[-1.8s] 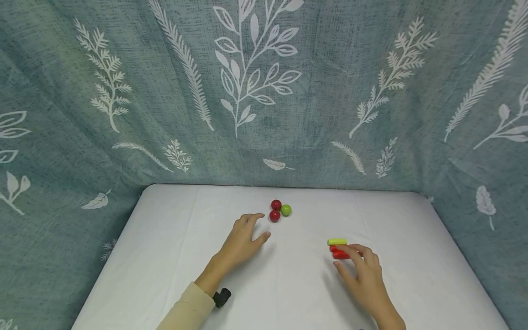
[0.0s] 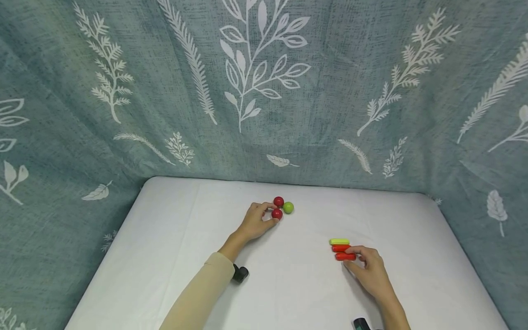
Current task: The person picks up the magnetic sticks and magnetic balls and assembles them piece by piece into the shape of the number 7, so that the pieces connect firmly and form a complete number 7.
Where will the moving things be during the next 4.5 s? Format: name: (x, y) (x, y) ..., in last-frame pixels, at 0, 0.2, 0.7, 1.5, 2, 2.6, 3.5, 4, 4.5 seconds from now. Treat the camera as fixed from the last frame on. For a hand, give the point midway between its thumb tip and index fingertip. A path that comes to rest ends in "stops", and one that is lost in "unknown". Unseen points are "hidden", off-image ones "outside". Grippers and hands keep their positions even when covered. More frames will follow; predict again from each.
red magnetic ball: (277, 214) (277, 214) (277, 215) (273, 217) (260, 229) (247, 242) stops
red magnetic stick: (346, 257) (346, 256) (346, 258) (346, 259) (327, 253) (299, 248) (274, 244) (264, 246) (261, 247)
left hand: (283, 211) (283, 212) (283, 212) (280, 215) (266, 227) (255, 239) stops
right hand: (348, 253) (348, 253) (349, 254) (349, 256) (331, 250) (303, 246) (279, 242) (270, 244) (268, 245)

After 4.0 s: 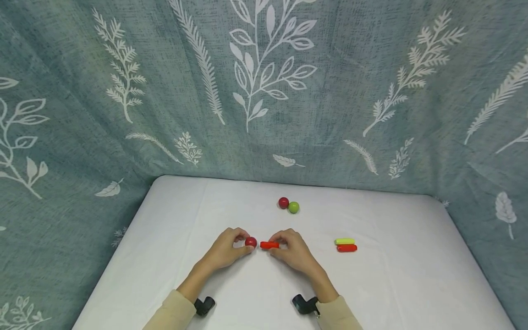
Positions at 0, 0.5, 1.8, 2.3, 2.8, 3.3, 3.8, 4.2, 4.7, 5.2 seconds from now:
green magnetic ball: (294, 207) (294, 207) (294, 207) (294, 207) (294, 207) (294, 207) (296, 206) (296, 217) (291, 238) (287, 245)
right hand: (275, 243) (273, 244) (296, 213) (301, 203) (299, 205) (299, 205) (301, 205) (301, 216) (296, 236) (292, 243)

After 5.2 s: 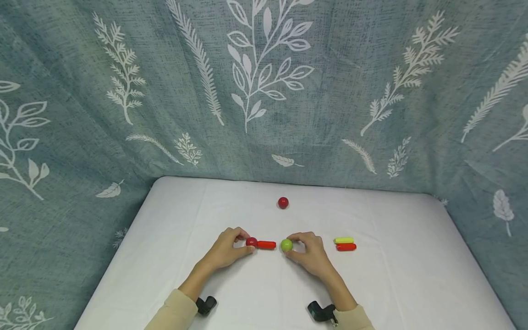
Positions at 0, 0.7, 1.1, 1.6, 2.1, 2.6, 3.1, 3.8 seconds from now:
right hand: (292, 243) (290, 243) (289, 243) (291, 243) (291, 243) (305, 239) (323, 240) (345, 244)

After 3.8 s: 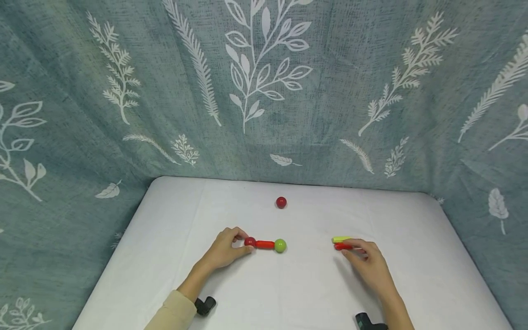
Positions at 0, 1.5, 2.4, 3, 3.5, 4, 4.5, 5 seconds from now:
red magnetic stick: (344, 247) (345, 250) (322, 253) (291, 259) (269, 267) (258, 274) (255, 282) (255, 283)
right hand: (345, 242) (347, 246) (325, 249) (295, 257) (273, 264) (263, 272) (259, 278) (259, 279)

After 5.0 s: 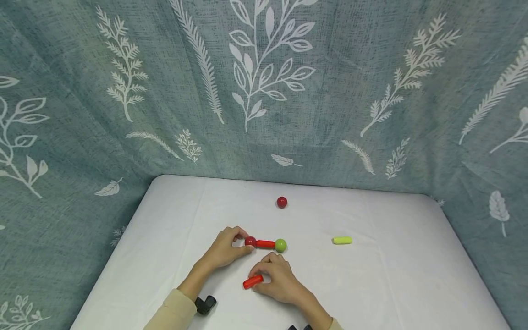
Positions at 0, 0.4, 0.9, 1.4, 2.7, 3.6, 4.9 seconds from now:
right hand: (257, 278) (258, 276) (258, 276) (262, 272) (309, 250) (348, 235) (340, 240)

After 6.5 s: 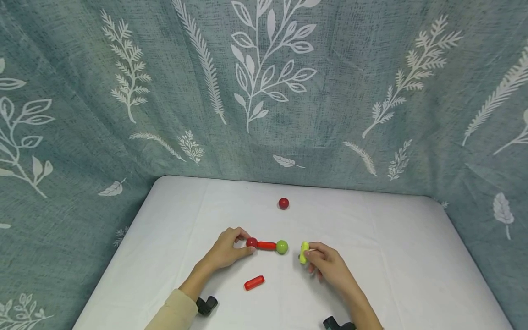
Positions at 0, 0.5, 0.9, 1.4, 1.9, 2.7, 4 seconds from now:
yellow-green magnetic stick: (304, 253) (291, 259) (281, 263) (276, 263) stops
left hand: (259, 242) (259, 241) (259, 242) (259, 241) (259, 242) (259, 254) (267, 280)
right hand: (308, 247) (295, 254) (286, 260) (281, 260) stops

